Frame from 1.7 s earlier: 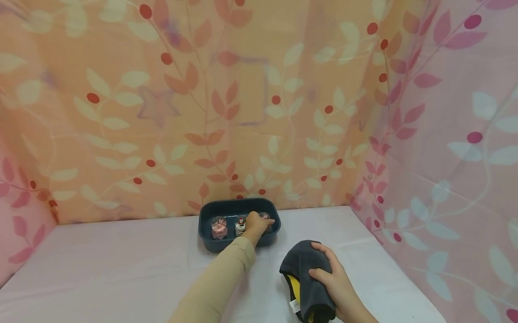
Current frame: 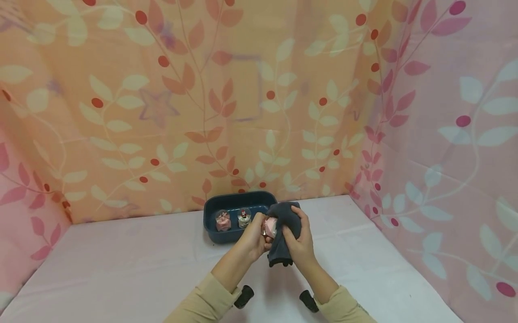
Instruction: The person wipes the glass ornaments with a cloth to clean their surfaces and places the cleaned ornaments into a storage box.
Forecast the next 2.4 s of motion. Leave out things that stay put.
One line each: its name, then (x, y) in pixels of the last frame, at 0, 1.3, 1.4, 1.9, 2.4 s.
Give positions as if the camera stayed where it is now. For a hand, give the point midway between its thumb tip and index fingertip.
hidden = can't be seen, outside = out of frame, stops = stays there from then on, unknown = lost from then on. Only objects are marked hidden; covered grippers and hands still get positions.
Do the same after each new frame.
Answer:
pink glass ornament: (270, 227) (269, 211) stops
dark gray and yellow cloth: (284, 232) (308, 256) (309, 258) (297, 263) (259, 262)
left hand: (270, 223) (268, 211) (268, 210) (260, 208) (212, 228)
right hand: (287, 218) (321, 234) (319, 235) (299, 237) (267, 236)

